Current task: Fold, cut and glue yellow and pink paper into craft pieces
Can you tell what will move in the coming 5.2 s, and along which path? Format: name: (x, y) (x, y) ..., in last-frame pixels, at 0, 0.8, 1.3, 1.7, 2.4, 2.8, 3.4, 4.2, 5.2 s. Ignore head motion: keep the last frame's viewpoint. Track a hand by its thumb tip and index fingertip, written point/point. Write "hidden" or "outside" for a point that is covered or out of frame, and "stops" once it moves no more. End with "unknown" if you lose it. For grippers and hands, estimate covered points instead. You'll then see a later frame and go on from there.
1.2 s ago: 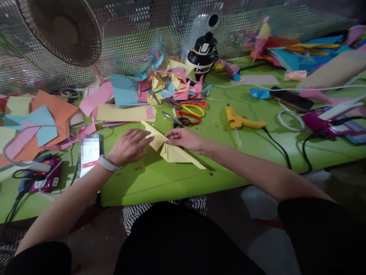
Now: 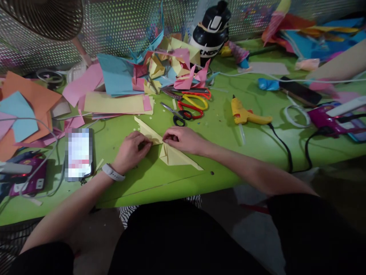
folded yellow paper piece: (164, 147) (162, 148) (160, 143) (159, 141) (159, 142) (159, 141) (159, 141) (159, 141) (161, 149)
left hand: (150, 143)/(150, 145) (150, 142)/(148, 145) (149, 143)/(149, 139) (146, 151)/(149, 142) (149, 155)/(151, 141) (151, 158)/(152, 144) stops
right hand: (165, 141)/(163, 142) (164, 149)/(159, 144) (161, 156)/(157, 144) (161, 157)/(155, 144) (161, 157)/(156, 145) (161, 157)/(156, 145) (161, 157)/(155, 145) (161, 156)/(155, 145) (157, 146)/(163, 144)

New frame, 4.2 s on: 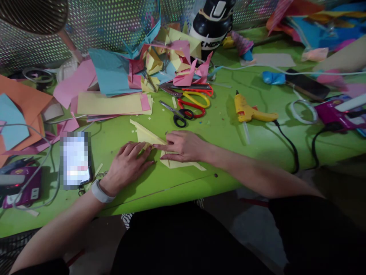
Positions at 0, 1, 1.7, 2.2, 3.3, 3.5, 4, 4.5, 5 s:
folded yellow paper piece: (159, 143) (161, 151) (163, 150) (163, 150) (165, 151) (164, 151) (164, 151) (164, 152) (161, 146)
left hand: (152, 162)/(152, 148) (153, 162)/(150, 149) (151, 161)/(151, 149) (151, 161)/(151, 149) (157, 148)/(150, 158) (157, 149)/(150, 158) (155, 152)/(145, 161) (145, 155)/(137, 166) (141, 142)/(140, 151)
right hand: (162, 160)/(155, 147) (157, 149)/(163, 146) (160, 147)/(163, 148) (158, 145)/(162, 147) (154, 149)/(162, 147) (154, 151)/(162, 147) (153, 151)/(162, 147) (153, 149)/(162, 147) (160, 138)/(162, 139)

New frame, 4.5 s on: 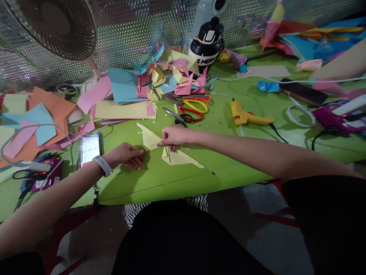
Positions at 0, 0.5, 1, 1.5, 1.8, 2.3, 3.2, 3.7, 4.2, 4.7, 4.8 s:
folded yellow paper piece: (166, 150) (163, 145) (151, 143) (151, 135) (152, 132) (159, 114) (153, 139) (156, 142) (156, 141) (153, 138) (153, 136)
left hand: (149, 152)/(142, 162) (145, 139)/(145, 148) (152, 133)/(153, 137) (146, 138)/(146, 142) (142, 135)/(142, 137) (145, 123)/(147, 133) (150, 138)/(145, 141) (154, 155)/(158, 141) (155, 155)/(158, 142) (157, 153)/(154, 136) (157, 153)/(154, 136)
right hand: (157, 148)/(164, 146) (163, 137)/(164, 139) (152, 123)/(163, 130) (157, 122)/(167, 132) (164, 122)/(169, 124) (178, 127)/(171, 125) (163, 164)/(154, 161) (166, 166)/(158, 167) (164, 164)/(159, 165) (156, 155)/(159, 151) (154, 152)/(158, 145)

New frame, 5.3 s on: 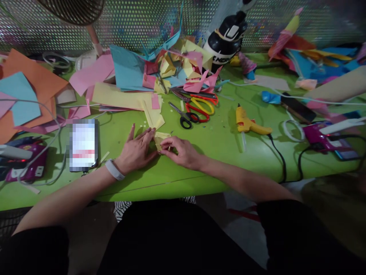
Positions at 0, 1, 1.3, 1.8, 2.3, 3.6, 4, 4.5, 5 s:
left hand: (161, 151)/(158, 129) (158, 154)/(157, 129) (158, 155)/(158, 130) (153, 150)/(158, 139) (154, 151)/(159, 138) (154, 151)/(158, 138) (153, 152)/(158, 137) (154, 151)/(158, 137) (155, 151)/(163, 135)
right hand: (159, 152)/(160, 146) (158, 143)/(156, 137) (157, 142)/(156, 137) (159, 140)/(156, 137) (161, 168)/(157, 149) (160, 168)/(158, 144) (160, 168)/(158, 144) (160, 168)/(158, 144) (160, 167)/(160, 141)

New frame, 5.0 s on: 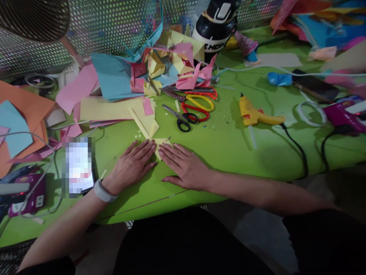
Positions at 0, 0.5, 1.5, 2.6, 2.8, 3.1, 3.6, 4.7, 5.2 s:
folded yellow paper piece: (153, 137) (153, 138) (152, 138) (154, 138) (154, 137) (153, 136) (154, 138) (148, 155) (150, 147)
left hand: (155, 164)/(160, 145) (156, 165)/(159, 145) (156, 165)/(160, 145) (163, 181)/(168, 156) (164, 181)/(168, 156) (165, 181)/(165, 156) (165, 181)/(166, 156) (118, 175)/(124, 160) (149, 160)/(149, 146)
right hand: (162, 181)/(158, 152) (162, 182)/(158, 152) (163, 188)/(156, 156) (162, 186)/(162, 154) (162, 186)/(163, 153) (161, 185)/(163, 152) (168, 181)/(166, 153) (161, 143)/(164, 140) (163, 150)/(153, 144)

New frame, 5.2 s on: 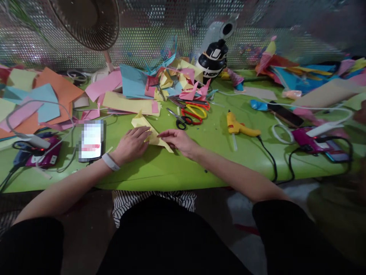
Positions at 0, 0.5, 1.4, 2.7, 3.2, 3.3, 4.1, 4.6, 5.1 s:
folded yellow paper piece: (152, 134) (155, 137) (155, 131) (154, 129) stops
left hand: (149, 142)/(152, 133) (150, 144)/(157, 138) (150, 146)/(157, 141) (152, 148)/(158, 143) (150, 147)/(157, 140) stops
right hand: (162, 139)/(155, 134) (162, 149)/(157, 149) (161, 145)/(164, 147) (158, 140)/(157, 137) (157, 143)/(157, 135) (157, 143)/(157, 135) (157, 142)/(158, 133) (155, 144)/(158, 133) (162, 136)/(159, 133)

